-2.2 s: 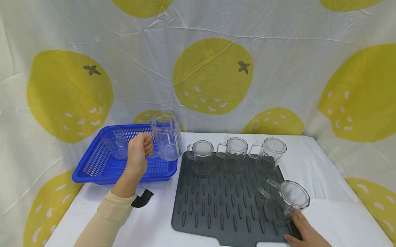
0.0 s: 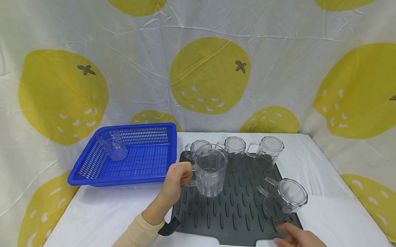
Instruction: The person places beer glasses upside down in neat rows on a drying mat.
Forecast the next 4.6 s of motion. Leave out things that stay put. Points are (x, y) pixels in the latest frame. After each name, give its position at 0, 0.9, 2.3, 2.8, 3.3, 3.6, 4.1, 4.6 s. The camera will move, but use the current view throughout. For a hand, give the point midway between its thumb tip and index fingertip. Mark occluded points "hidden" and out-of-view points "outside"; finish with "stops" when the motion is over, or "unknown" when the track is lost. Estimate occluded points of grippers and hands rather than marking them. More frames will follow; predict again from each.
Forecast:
clear glass beer mug: (210, 171) (214, 173) (222, 180) (227, 196) (229, 198) (231, 198) (229, 198) (228, 206)
left hand: (189, 173) (193, 175) (202, 186) (206, 199) (206, 179) (200, 174) (203, 180) (205, 179)
right hand: (280, 237) (236, 197) (226, 186) (227, 181) (230, 181) (233, 179) (235, 178) (236, 179)

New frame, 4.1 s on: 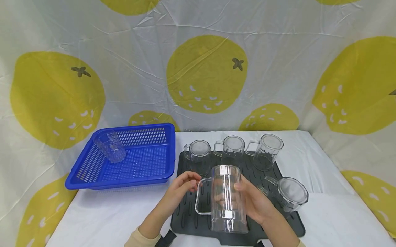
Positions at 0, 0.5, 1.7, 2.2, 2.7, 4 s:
clear glass beer mug: (228, 199) (228, 207) (225, 210) (232, 199) (238, 197) (237, 195)
left hand: (202, 181) (204, 180) (209, 196) (219, 187) (228, 184) unknown
right hand: (234, 178) (236, 179) (233, 197) (240, 190) (245, 191) (247, 193)

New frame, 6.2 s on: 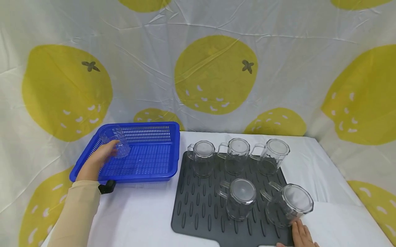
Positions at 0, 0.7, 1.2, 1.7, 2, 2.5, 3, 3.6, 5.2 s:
clear glass beer mug: (115, 142) (115, 142) (115, 142) (115, 143) (120, 135) (143, 130) (153, 134) (166, 142) (198, 179)
left hand: (120, 142) (126, 144) (128, 145) (120, 141) (124, 136) (143, 138) (152, 142) (157, 154) (176, 183)
right hand: (291, 233) (290, 235) (290, 236) (289, 232) (289, 232) (290, 235) (290, 235) (291, 236) (255, 234)

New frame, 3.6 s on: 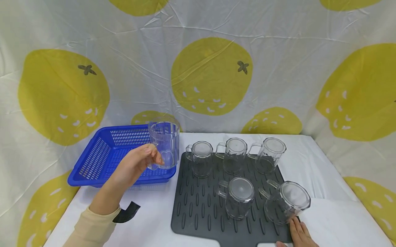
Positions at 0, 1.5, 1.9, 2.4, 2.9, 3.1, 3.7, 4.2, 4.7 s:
clear glass beer mug: (165, 143) (196, 178) (201, 178) (202, 183) (201, 191) (200, 192) (201, 193) (202, 193) (202, 199)
left hand: (155, 155) (175, 183) (178, 186) (178, 192) (177, 198) (176, 198) (178, 198) (175, 169) (182, 178)
right hand: (289, 232) (254, 232) (226, 200) (210, 191) (205, 181) (204, 180) (205, 177) (210, 177) (210, 177)

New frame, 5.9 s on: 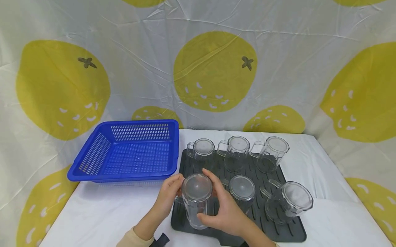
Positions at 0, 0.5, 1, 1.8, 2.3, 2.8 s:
left hand: (188, 185) (193, 185) (194, 182) stops

